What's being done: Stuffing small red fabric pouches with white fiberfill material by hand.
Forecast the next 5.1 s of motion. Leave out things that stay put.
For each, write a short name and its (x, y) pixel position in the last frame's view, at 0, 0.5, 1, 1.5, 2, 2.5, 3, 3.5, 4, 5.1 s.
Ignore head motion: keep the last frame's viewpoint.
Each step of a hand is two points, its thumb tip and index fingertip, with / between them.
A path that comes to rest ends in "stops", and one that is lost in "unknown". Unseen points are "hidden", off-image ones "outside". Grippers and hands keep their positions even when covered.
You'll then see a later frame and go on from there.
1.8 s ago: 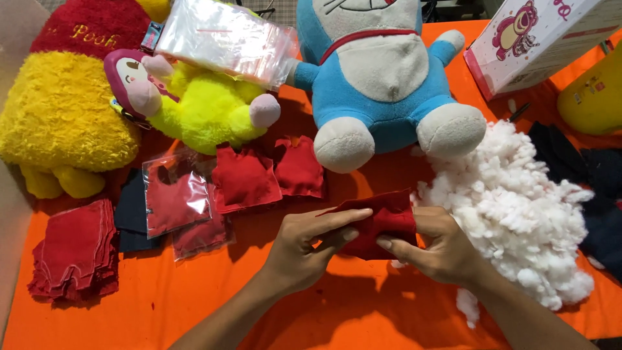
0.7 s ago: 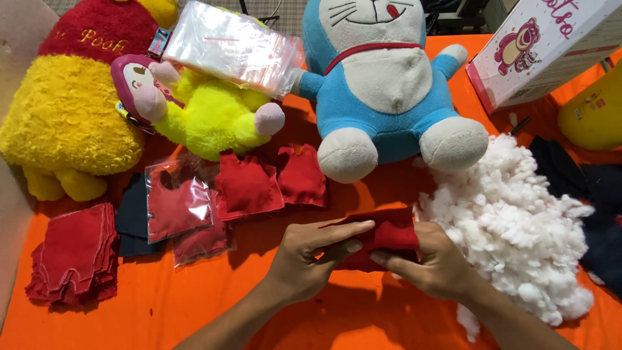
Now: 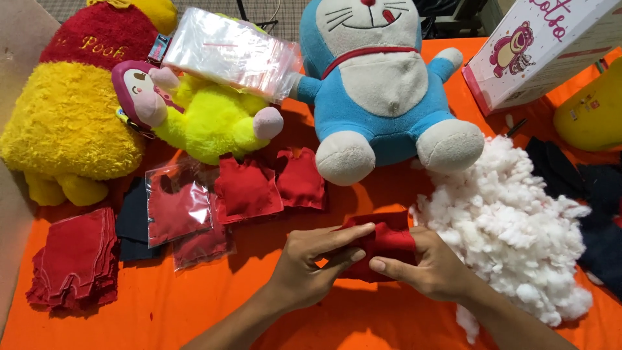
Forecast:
small red fabric pouch: (377, 245) (371, 239) (364, 240) (351, 234) (353, 238) (353, 238) (351, 238) (351, 237) (349, 236) (344, 222)
left hand: (364, 253)/(371, 225) (352, 242)/(362, 216) (363, 250)/(363, 228) (341, 230)/(343, 225) (344, 233)/(347, 231) (345, 232)/(348, 230) (344, 232)/(347, 230) (343, 232)/(346, 229) (343, 230)/(346, 227) (336, 219)/(337, 217)
right hand: (372, 265)/(366, 270) (382, 248)/(394, 265) (385, 246)/(396, 260) (419, 217)/(409, 199) (411, 227)/(409, 215) (404, 218)/(392, 203) (406, 223)/(391, 214) (385, 232)/(386, 226) (389, 232)/(386, 228) (391, 231)/(385, 225)

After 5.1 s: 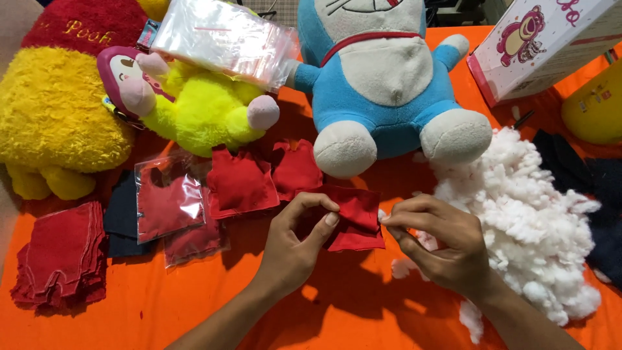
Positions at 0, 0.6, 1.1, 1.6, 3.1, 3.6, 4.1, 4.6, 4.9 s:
small red fabric pouch: (344, 218) (349, 222) (353, 221) (348, 216) (373, 241) (374, 235) (375, 228) (375, 231) (373, 234)
left hand: (335, 214)/(336, 212) (341, 219)/(343, 209) (348, 222)/(348, 211) (338, 215)/(340, 204) (370, 250)/(375, 228) (361, 249)/(367, 232) (364, 251)/(378, 231) stops
right hand: (393, 227)/(387, 221) (389, 227)/(390, 217) (392, 221)/(394, 215) (397, 220)/(409, 218) (371, 263)/(373, 270) (372, 259)/(367, 243) (377, 253)/(373, 235) (378, 255)/(371, 243) (385, 257)/(379, 262)

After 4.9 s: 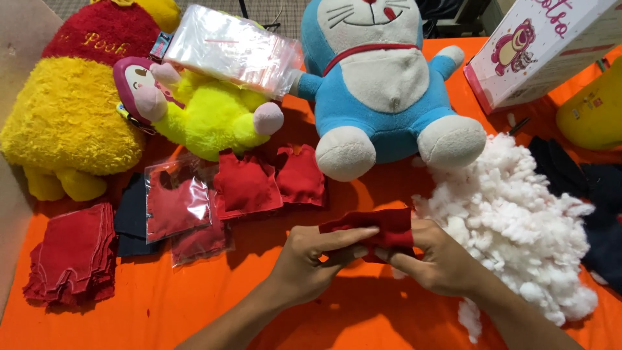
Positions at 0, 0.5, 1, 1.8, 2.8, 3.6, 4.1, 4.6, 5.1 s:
small red fabric pouch: (372, 233) (356, 214) (343, 212) (343, 213) (346, 222) (361, 218) (370, 232) (377, 234) (348, 209)
left hand: (364, 252)/(376, 229) (345, 229)/(352, 215) (343, 223)/(349, 214) (341, 224)/(347, 214) (350, 226)/(348, 223) (352, 238)/(367, 218) (361, 248)/(377, 229) (366, 252)/(382, 230) (333, 227)/(349, 218)
right hand: (383, 256)/(378, 261) (420, 232)/(409, 230) (390, 247)/(379, 240) (390, 224)/(381, 205) (384, 235)/(385, 219) (389, 231)/(384, 214) (379, 255)/(370, 252) (380, 260)/(385, 269) (395, 268)/(397, 264)

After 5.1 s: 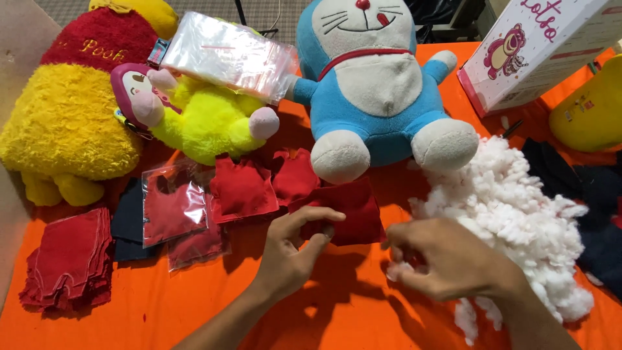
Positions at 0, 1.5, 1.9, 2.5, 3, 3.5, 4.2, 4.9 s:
small red fabric pouch: (342, 211) (346, 218) (345, 215) (343, 227) (342, 226) (339, 220) (341, 225) (346, 226)
small white fiberfill tuft: (398, 270) hidden (385, 201) (385, 205) (384, 205) (386, 215) (374, 223) (377, 219)
left hand: (327, 230)/(343, 220) (335, 230)/(348, 222) (334, 230)/(347, 223) (350, 237)/(351, 224) (345, 230)/(346, 227) (341, 222)/(342, 221) stops
right hand: (390, 270)/(392, 266) (398, 223)/(376, 190) (395, 212)/(393, 201) (394, 218)/(389, 207) (404, 212)/(382, 195) (385, 227)/(385, 207) (380, 231)/(381, 218) (376, 233)/(379, 224)

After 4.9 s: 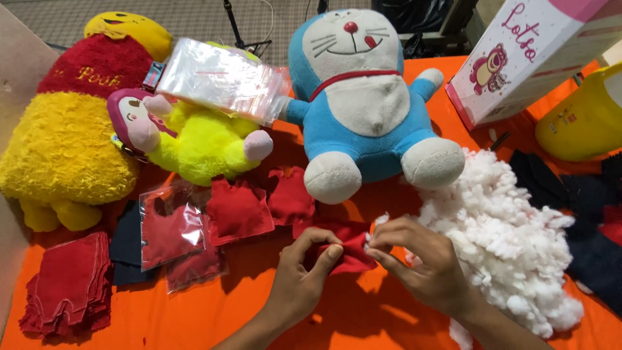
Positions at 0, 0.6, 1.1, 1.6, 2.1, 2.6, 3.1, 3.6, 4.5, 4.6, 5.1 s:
small red fabric pouch: (340, 246) (340, 246) (334, 238) (333, 238) (332, 237) (332, 236) (335, 239) (332, 241) (336, 246) stops
small white fiberfill tuft: (369, 240) (368, 234) (359, 225) (340, 286) hidden hidden hidden (370, 243) stops
left hand: (339, 245)/(340, 248) (336, 242)/(336, 243) (328, 237)/(330, 238) (328, 237)/(331, 241) (327, 236)/(329, 242) (329, 237)/(331, 241) (345, 252)/(337, 240) (341, 247)/(342, 246) (346, 255)/(347, 251) stops
right hand: (369, 254)/(372, 245) (373, 250)/(365, 241) (379, 240)/(373, 233) (374, 246)/(373, 238) (350, 306)/(344, 302) (377, 253)/(360, 240) (380, 248)/(368, 233) (378, 242)/(377, 233) (378, 252)/(371, 241) (375, 255)/(370, 245) (372, 255)/(368, 238)

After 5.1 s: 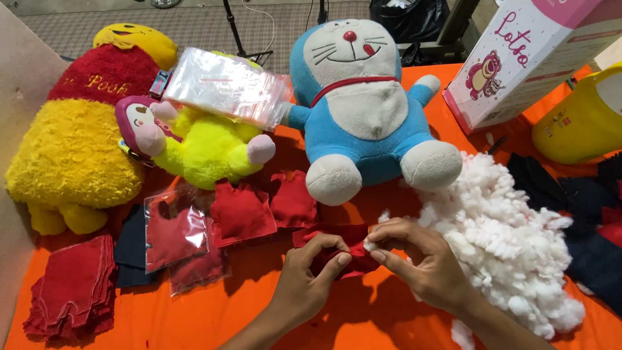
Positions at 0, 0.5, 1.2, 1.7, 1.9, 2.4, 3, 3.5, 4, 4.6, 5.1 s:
small red fabric pouch: (338, 249) (340, 252) (340, 253) (334, 255) (331, 255) (335, 257) (336, 259) (348, 244) (360, 258) stops
small white fiberfill tuft: (369, 244) (365, 247) (365, 253) (365, 258) (364, 261) hidden hidden hidden hidden hidden hidden
left hand: (348, 253)/(349, 253) (348, 254)/(349, 254) (353, 263)/(354, 259) (355, 264)/(349, 246) (352, 261)/(350, 253) (351, 260)/(353, 257) (352, 262)/(353, 256) (349, 260)/(357, 251) (358, 275)/(367, 262) (351, 270)/(365, 255) (350, 271)/(364, 253)
right hand: (373, 255)/(369, 239) (376, 257)/(370, 247) (372, 255)/(370, 249) (373, 265)/(368, 256) (373, 266)/(369, 257) (370, 260)/(368, 248) (372, 261)/(363, 258) (370, 256)/(365, 243) (368, 272)/(354, 266) (369, 273)/(359, 264) (368, 274)/(359, 263)

